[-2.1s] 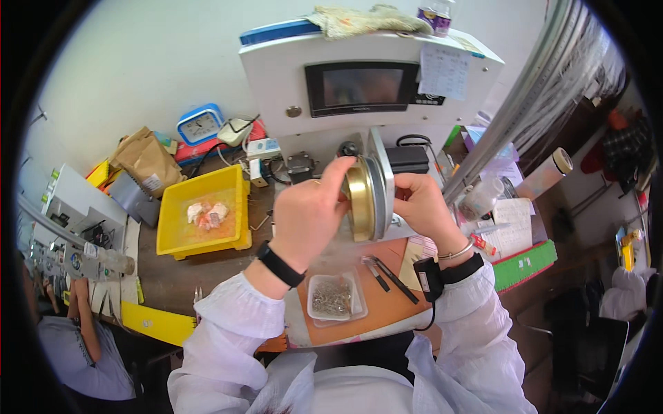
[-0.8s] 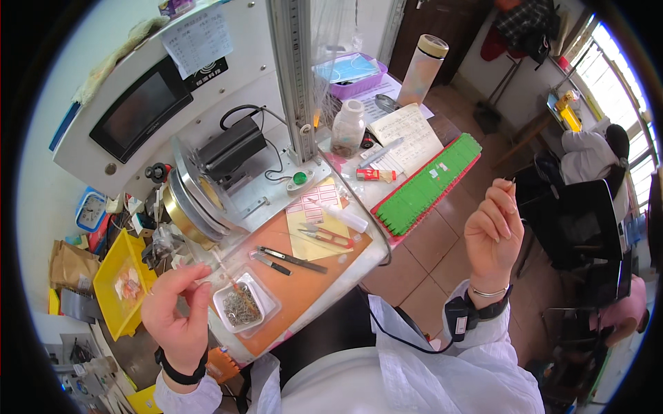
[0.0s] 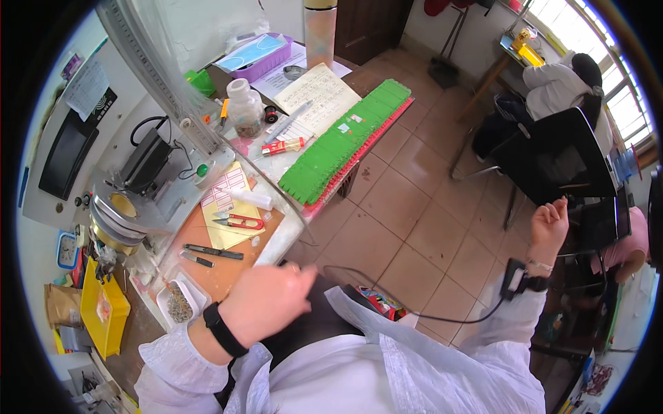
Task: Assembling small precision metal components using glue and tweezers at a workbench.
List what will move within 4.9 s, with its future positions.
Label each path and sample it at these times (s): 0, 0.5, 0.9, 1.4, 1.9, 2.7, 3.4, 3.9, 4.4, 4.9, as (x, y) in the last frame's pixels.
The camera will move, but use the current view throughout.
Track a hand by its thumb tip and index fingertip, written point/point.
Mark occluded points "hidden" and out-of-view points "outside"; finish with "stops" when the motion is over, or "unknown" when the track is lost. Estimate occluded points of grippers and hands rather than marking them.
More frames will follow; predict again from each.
small metal hook with tied line: (565, 198) (419, 132) (382, 130) (372, 127) (372, 130) hidden hidden hidden hidden hidden
left hand: (306, 304)/(312, 271) (322, 202)/(320, 155) (321, 215)/(323, 159) (322, 217)/(325, 160) (322, 217)/(325, 162) (326, 211)/(324, 158) (155, 318)/(150, 315) (186, 312)/(178, 308) (169, 314)/(167, 312) (172, 317)/(171, 315)
right hand: (567, 200)/(564, 197) (425, 135)/(421, 137) (383, 133)/(383, 136) (374, 128)/(380, 131) (376, 131)/(383, 134) (400, 152)/(398, 153) (304, 201)/(304, 157) (206, 261)/(185, 241) (180, 308)/(167, 296) (170, 311)/(162, 301)

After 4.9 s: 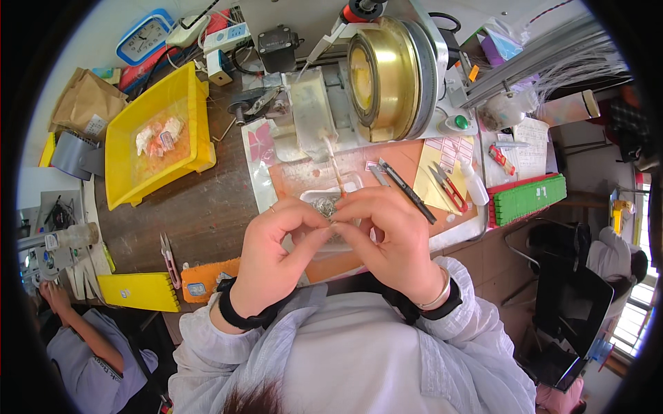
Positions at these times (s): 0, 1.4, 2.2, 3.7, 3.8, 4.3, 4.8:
small metal hook: (331, 223) (229, 128) (266, 82) (300, 97) (300, 97) (312, 98) (324, 96)
left hand: (323, 232)/(324, 228) (211, 136)/(204, 120) (252, 90)/(251, 75) (281, 101)/(281, 93) (280, 104)/(280, 94) (265, 154)/(221, 110) (290, 169)/(259, 126)
right hand: (340, 229)/(346, 216) (298, 111)/(296, 104) (314, 81)/(312, 84) (303, 100)/(309, 103) (303, 99)/(310, 103) (311, 93)/(314, 102) (315, 97)/(320, 100)

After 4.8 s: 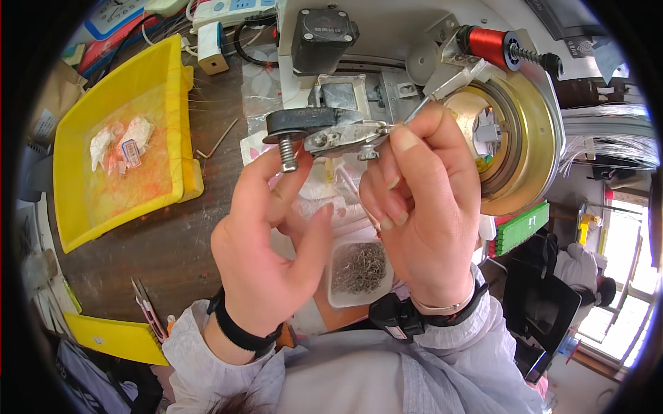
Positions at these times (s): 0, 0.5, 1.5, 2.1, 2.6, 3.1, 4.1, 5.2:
strand of clear fishing line: hidden hidden (585, 160) (587, 261) (589, 261) (553, 203) (480, 130) (510, 144)
left hand: (317, 214)/(279, 150) (319, 201)/(294, 153) (162, 224)/(174, 216) (548, 289)/(528, 248) (546, 354)/(518, 275) (434, 299)/(466, 297) (375, 152)/(382, 100) (295, 142)/(286, 137)
right hand: (397, 135)/(398, 139) (388, 215)/(376, 223) (588, 168)/(586, 163) (590, 262)/(590, 252) (594, 259)/(596, 249) (617, 251)/(615, 220) (457, 124)/(449, 113) (481, 142)/(480, 132)

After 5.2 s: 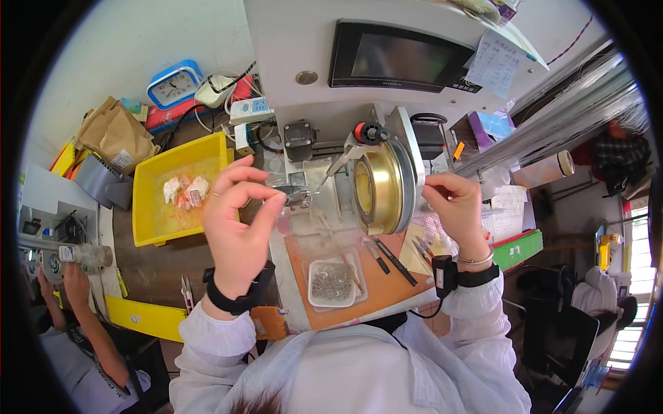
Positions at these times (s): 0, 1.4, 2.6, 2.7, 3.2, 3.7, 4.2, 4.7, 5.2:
strand of clear fishing line: (423, 186) (464, 195) hidden hidden hidden hidden hidden hidden hidden
left hand: (280, 201)/(275, 199) (278, 222)/(289, 182) (290, 221)/(294, 181) (291, 222)/(300, 184) (249, 203)/(252, 166) (297, 174)/(313, 152) (298, 172)/(314, 151) (314, 186)/(320, 179) (304, 235)/(315, 234)
right hand: (419, 189)/(417, 182) (467, 201)/(467, 193) (472, 217)/(493, 196) (446, 246)/(464, 223) (310, 198)/(318, 176) (329, 198)/(326, 186) (325, 202)/(317, 197) (323, 179)/(318, 176) (327, 206)/(316, 210)

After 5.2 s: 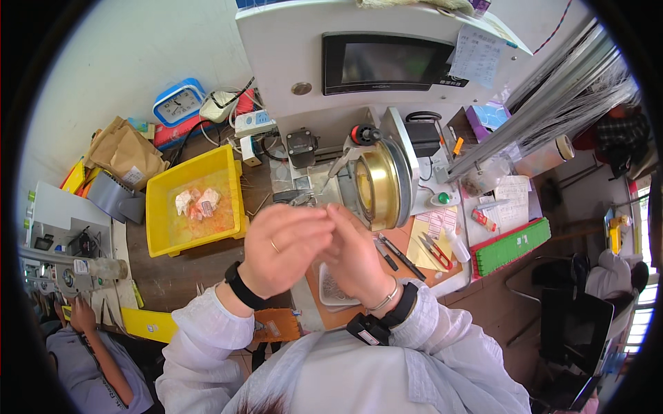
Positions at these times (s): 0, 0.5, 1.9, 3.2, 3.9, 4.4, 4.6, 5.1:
thin glue brush with white tip: hidden hidden hidden (342, 214) (341, 226) (370, 222) (360, 218) (350, 225)
left hand: (311, 235)/(321, 233) (302, 163)/(308, 145) (329, 244)/(337, 235) (316, 230)/(322, 236) (318, 233)/(322, 233) stops
right hand: (332, 207)/(322, 211) (323, 188)/(320, 193) (333, 275)/(334, 275) (359, 245)/(354, 221) (366, 255)/(356, 241) (408, 276)/(393, 260) (401, 275)/(386, 260) (377, 266)/(364, 244)

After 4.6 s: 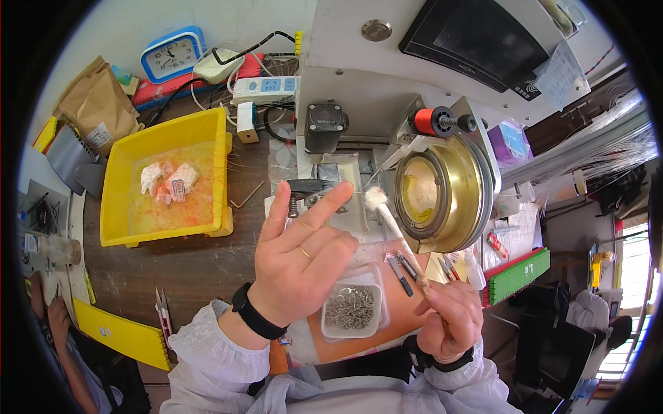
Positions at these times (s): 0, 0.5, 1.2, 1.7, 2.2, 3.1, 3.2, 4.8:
thin glue brush with white tip: (398, 233) (368, 237) stops
left hand: (335, 242)/(347, 247) (338, 244)/(343, 249) (330, 224)/(336, 237) (336, 233)/(341, 245) (331, 241)/(338, 247) (334, 249)/(339, 250) unknown
right hand: (432, 306)/(425, 291) (392, 291)/(382, 263) (408, 293)/(426, 261) (407, 297)/(424, 266) (416, 308)/(424, 284) (414, 312)/(422, 296) stops

